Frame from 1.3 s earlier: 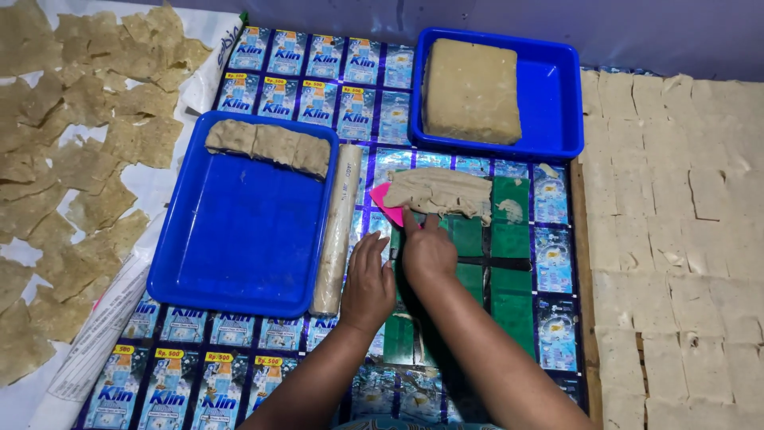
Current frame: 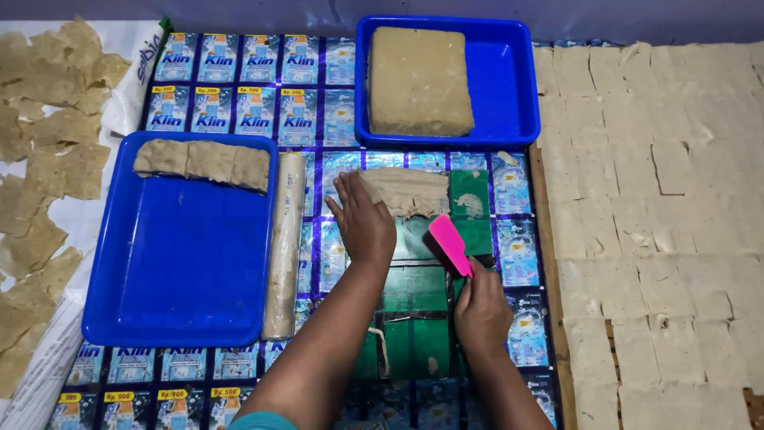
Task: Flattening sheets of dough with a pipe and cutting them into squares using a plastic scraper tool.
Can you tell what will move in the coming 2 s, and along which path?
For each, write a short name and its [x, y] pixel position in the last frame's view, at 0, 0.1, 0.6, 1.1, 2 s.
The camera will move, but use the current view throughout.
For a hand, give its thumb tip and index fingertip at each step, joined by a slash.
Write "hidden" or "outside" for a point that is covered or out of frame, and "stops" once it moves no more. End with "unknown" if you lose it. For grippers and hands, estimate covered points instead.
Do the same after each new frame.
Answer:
pink plastic scraper: [450, 244] [450, 243] [480, 245] [494, 231] [489, 221]
beige rolling pipe: [284, 245] [284, 245] [284, 245] [284, 245] [392, 269]
left hand: [374, 204]/[353, 173] [378, 201]/[356, 172] [452, 207]/[414, 167] [337, 251]/[321, 217] [351, 307]/[356, 267]
right hand: [471, 283]/[471, 260] [471, 281]/[471, 259] [486, 284]/[490, 263] [507, 276]/[516, 249] [430, 254]/[439, 229]

